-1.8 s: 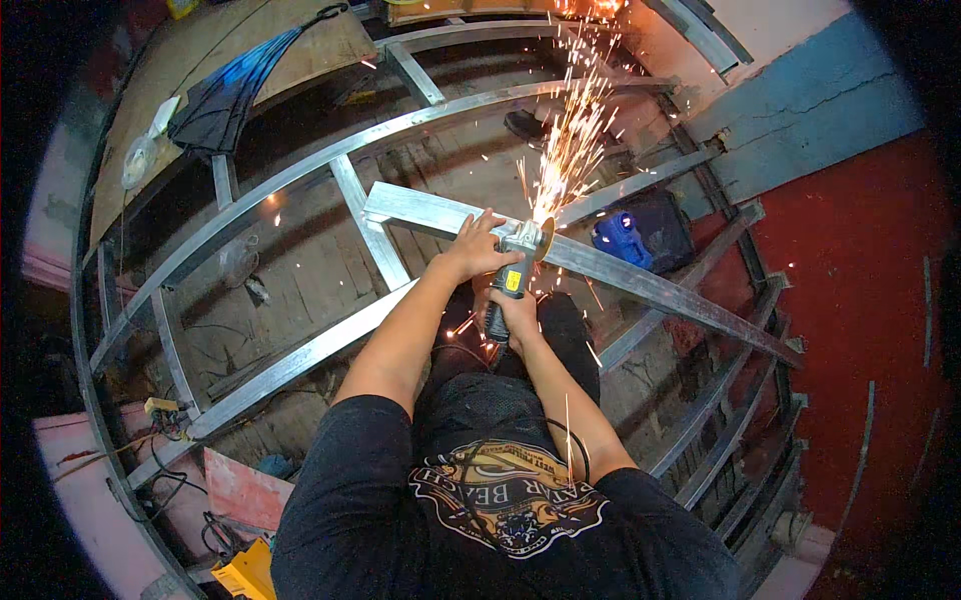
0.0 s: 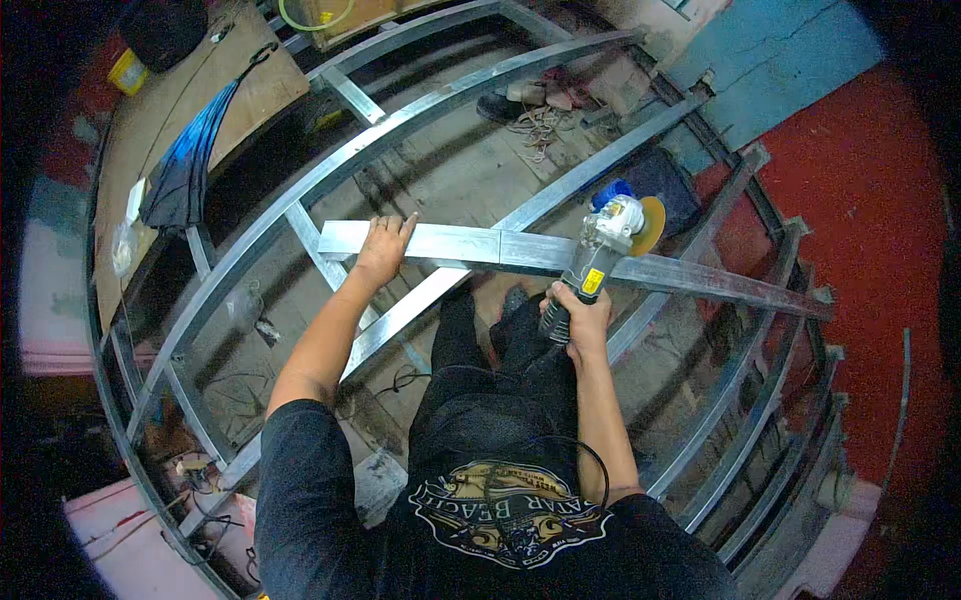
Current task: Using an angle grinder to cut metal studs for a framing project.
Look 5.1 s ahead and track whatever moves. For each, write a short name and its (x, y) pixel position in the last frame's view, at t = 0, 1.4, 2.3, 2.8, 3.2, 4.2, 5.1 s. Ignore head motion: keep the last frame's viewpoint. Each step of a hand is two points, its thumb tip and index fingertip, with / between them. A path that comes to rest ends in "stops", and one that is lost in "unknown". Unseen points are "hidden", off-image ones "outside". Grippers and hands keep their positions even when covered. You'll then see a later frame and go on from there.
angle grinder: (601, 258) (486, 263) (486, 274) stops
long metal stud: (638, 270) (620, 268) (607, 266) stops
left hand: (394, 249)/(413, 214) (455, 230)/(456, 242) (481, 247)/(460, 245) (488, 248)/(465, 250) (489, 251)/(468, 248) (496, 249)/(484, 247) (499, 247)/(484, 250)
right hand: (556, 282)/(561, 284) (457, 294)/(471, 284) (457, 301)/(470, 293) stops

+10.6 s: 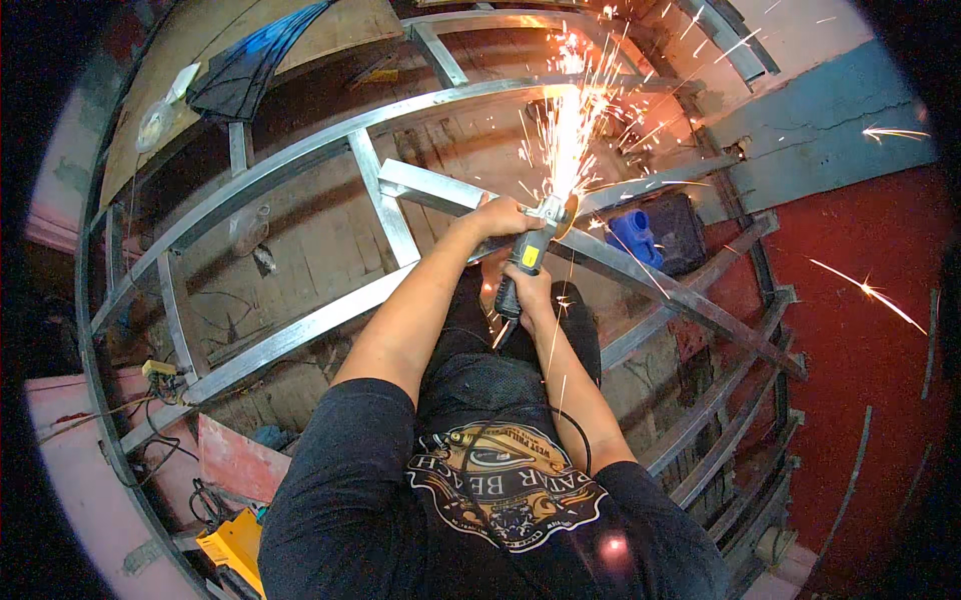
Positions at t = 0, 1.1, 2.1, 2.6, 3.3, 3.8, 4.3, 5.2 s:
angle grinder: (533, 249) (532, 248) (533, 248) (533, 248) (533, 248) (534, 248) (523, 230) (403, 214)
left hand: (546, 225)/(531, 224) (547, 226)/(527, 227) (548, 224)/(528, 225) (549, 225)/(525, 225) (546, 229)/(528, 222) (546, 230)/(525, 221) (524, 210)/(499, 199) (402, 239)/(398, 225)
right hand: (502, 263)/(508, 262) (500, 265)/(506, 264) (501, 265)/(506, 266) (501, 265)/(505, 267) (501, 266)/(507, 263) (502, 266)/(507, 266) (490, 256)/(500, 252) (396, 278)/(408, 253)

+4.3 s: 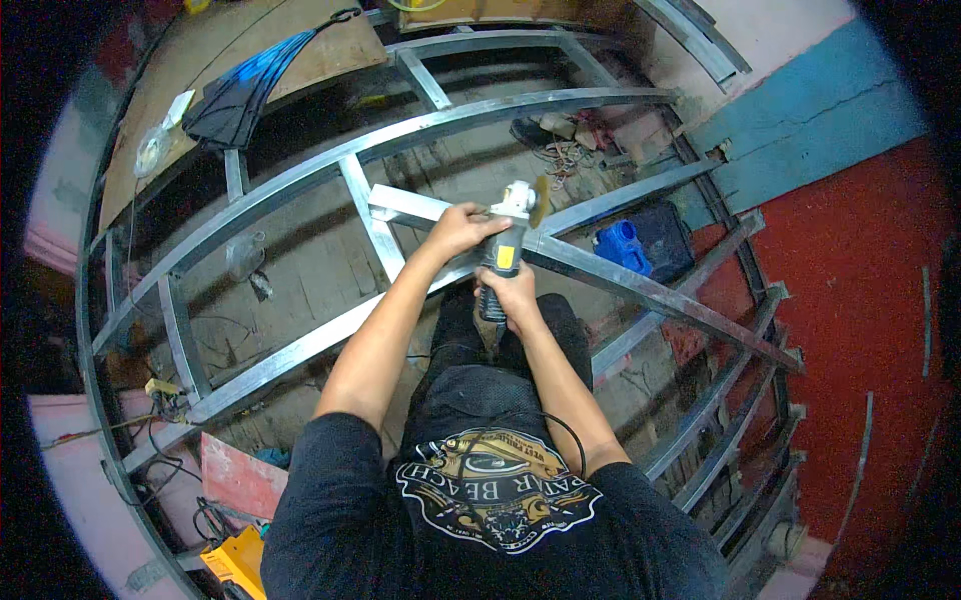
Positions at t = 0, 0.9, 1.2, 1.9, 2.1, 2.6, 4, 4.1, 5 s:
angle grinder: (508, 243) (401, 233) (368, 239) (397, 261) (391, 263) (283, 364) (239, 484) (240, 485) (218, 491)
long metal stud: (616, 276) (616, 276) (616, 276) (616, 276) (616, 276) (616, 276) (555, 241) (556, 242) (593, 274)
left hand: (508, 224)/(484, 216) (393, 257)/(389, 244) (365, 261)/(371, 255) (432, 282)/(422, 277) (427, 279)/(421, 269) (330, 340)/(313, 344) (262, 473)/(252, 491) (264, 473)/(253, 492) (419, 241)/(432, 194)
right hand: (478, 270)/(487, 266) (389, 292)/(400, 270) (373, 304)/(383, 277) (415, 327)/(411, 286) (418, 328)/(408, 292) (345, 386)/(327, 356) (486, 276)/(481, 261) (492, 273)/(488, 258) (597, 287)/(608, 262)

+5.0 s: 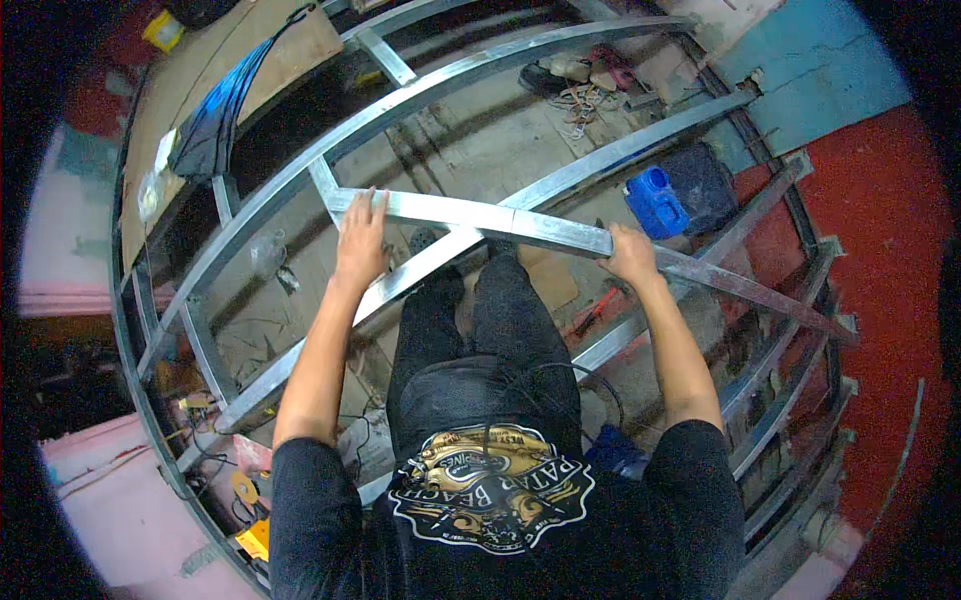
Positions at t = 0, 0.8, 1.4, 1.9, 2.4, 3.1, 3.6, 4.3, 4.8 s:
long metal stud: (601, 243) (691, 248) (689, 249) (715, 242) (728, 198) (729, 156) (724, 140) (696, 96) (696, 96)
short metal stud piece: hidden (432, 217) (390, 264) (385, 269) (382, 294) (389, 326) (403, 278) (471, 119) (547, 87)
left hand: (383, 245)/(381, 197) (385, 263)/(367, 244) (365, 322)/(339, 302) (359, 326)/(336, 306) (364, 344)/(334, 323) (367, 360)/(340, 345) (392, 336)/(376, 318) (471, 190)/(441, 177) (562, 143)/(527, 115)
right hand: (601, 263)/(612, 232) (603, 234)/(617, 209) (604, 232)/(616, 206) (616, 208)/(629, 185) (675, 190)/(691, 167) (707, 165)/(727, 148) (687, 156)/(708, 138) (439, 161)/(460, 137) (525, 106)/(537, 98)

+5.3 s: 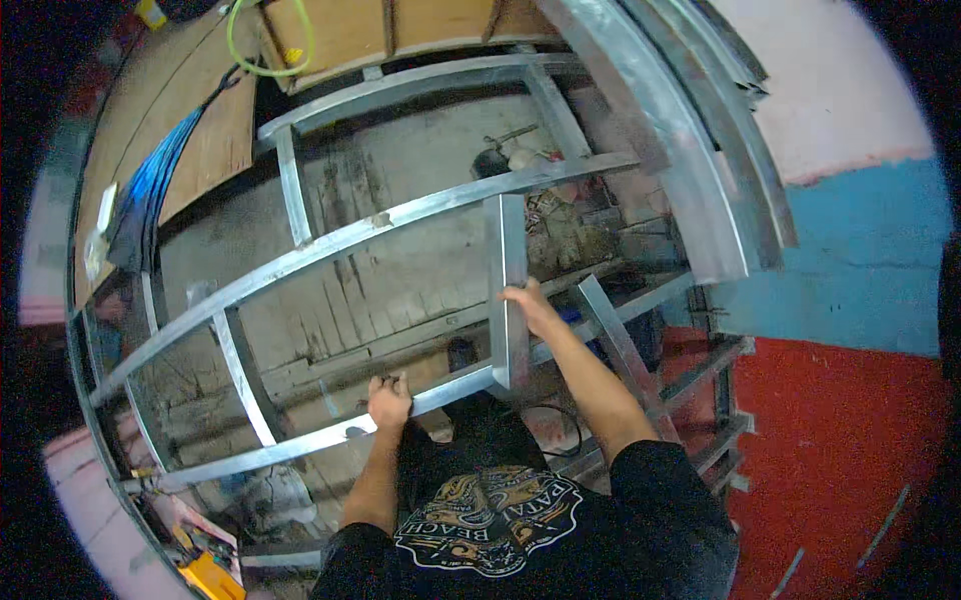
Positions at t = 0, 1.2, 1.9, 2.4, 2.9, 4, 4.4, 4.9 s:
short metal stud piece: (508, 292) (497, 272) (501, 273) (496, 268) (503, 277) (504, 266) stops
right hand: (500, 293)/(501, 286) (485, 277)/(485, 265) (487, 276)/(488, 273) (476, 269)/(493, 262) (482, 274)/(498, 270) (486, 261)/(498, 259) (483, 260)/(493, 253) (485, 255)/(496, 250)

